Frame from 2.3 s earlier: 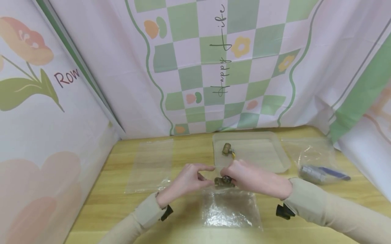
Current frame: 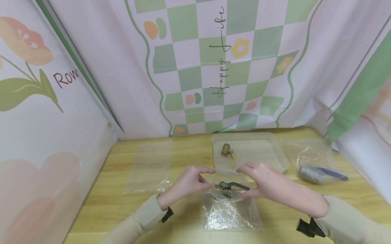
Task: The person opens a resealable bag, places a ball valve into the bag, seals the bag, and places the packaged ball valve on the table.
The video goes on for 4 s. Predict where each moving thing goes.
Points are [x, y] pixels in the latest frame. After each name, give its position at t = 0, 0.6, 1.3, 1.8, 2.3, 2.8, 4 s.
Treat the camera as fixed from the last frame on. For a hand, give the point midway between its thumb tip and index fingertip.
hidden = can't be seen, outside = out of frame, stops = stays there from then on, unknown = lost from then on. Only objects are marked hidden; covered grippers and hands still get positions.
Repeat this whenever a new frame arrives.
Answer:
metal ball valve with dark gray-blue handle: [226, 188] [226, 188] [224, 189] [224, 190] [224, 193] [226, 197] [225, 199]
left hand: [223, 179] [223, 179] [219, 177] [215, 179] [213, 179] [211, 174] [213, 173]
right hand: [246, 184] [254, 188] [259, 178] [261, 178] [262, 177] [262, 172] [263, 172]

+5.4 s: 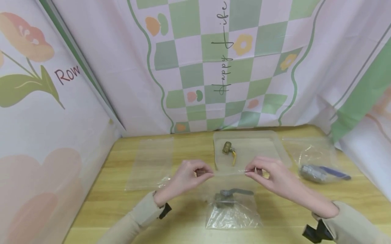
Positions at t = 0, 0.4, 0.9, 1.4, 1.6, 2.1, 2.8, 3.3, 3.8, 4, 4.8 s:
left hand: [221, 175] [223, 176] [226, 177] [228, 178] [228, 178] [231, 179] [232, 179] [226, 176] [217, 175] [215, 174] [210, 168]
right hand: [254, 174] [254, 174] [249, 175] [246, 177] [245, 178] [240, 179] [238, 180] [248, 177] [256, 178] [258, 175] [265, 173]

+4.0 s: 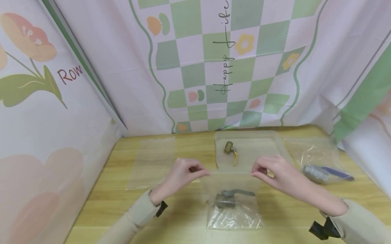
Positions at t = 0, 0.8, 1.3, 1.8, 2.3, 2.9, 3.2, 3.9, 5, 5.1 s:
metal ball valve with dark gray-blue handle: [227, 199] [227, 198] [227, 198] [226, 199] [225, 198] [224, 198] [224, 198] [233, 209] [256, 223] [258, 224]
clear resealable plastic bag: [233, 199] [232, 198] [232, 198] [232, 197] [230, 194] [228, 190] [227, 190] [236, 197] [257, 209] [258, 209]
left hand: [216, 174] [211, 168] [212, 168] [213, 167] [208, 161] [205, 157] [205, 156] [214, 161] [223, 167] [223, 167]
right hand: [260, 175] [266, 173] [270, 176] [260, 185] [252, 189] [250, 188] [250, 189] [262, 201] [287, 212] [289, 213]

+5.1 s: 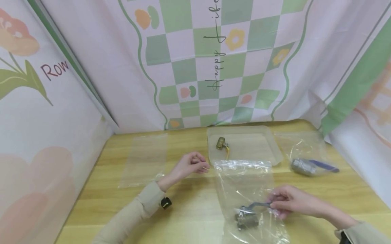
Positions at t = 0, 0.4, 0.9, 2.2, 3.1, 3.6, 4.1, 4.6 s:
metal ball valve with dark gray-blue handle: [249, 217] [256, 218] [263, 216] [282, 216] [284, 211] stops
clear resealable plastic bag: [249, 203] [258, 204] [263, 203] [279, 203] [281, 200] [282, 199] [275, 194] [275, 194]
left hand: [214, 163] [206, 162] [187, 159] [182, 159] [181, 160] [180, 159] [175, 157] [166, 153]
right hand: [279, 206] [285, 206] [292, 203] [314, 202] unknown

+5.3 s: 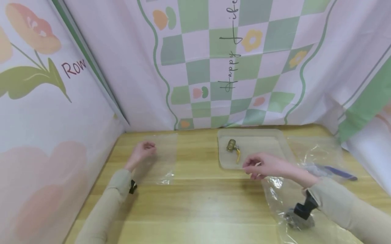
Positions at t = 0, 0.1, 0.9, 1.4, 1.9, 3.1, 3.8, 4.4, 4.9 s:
clear resealable plastic bag: [156, 159] [156, 159] [156, 159] [156, 159] [156, 159] [155, 158] [158, 161] [170, 163] [179, 167]
left hand: [163, 147] [161, 146] [154, 142] [152, 143] [151, 144] [151, 137] [153, 136] [160, 135] [166, 136]
right hand: [252, 171] [245, 171] [205, 177] [191, 173] [183, 173] [177, 175] [186, 179] [200, 186] [210, 195]

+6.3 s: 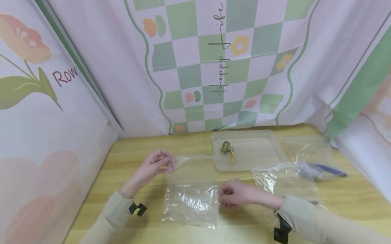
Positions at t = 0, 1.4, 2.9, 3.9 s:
clear resealable plastic bag: [192, 190] [200, 203] [212, 207] [212, 208]
left hand: [179, 159] [186, 163] [206, 176] [208, 175]
right hand: [228, 202] [233, 167] [234, 172] [232, 174]

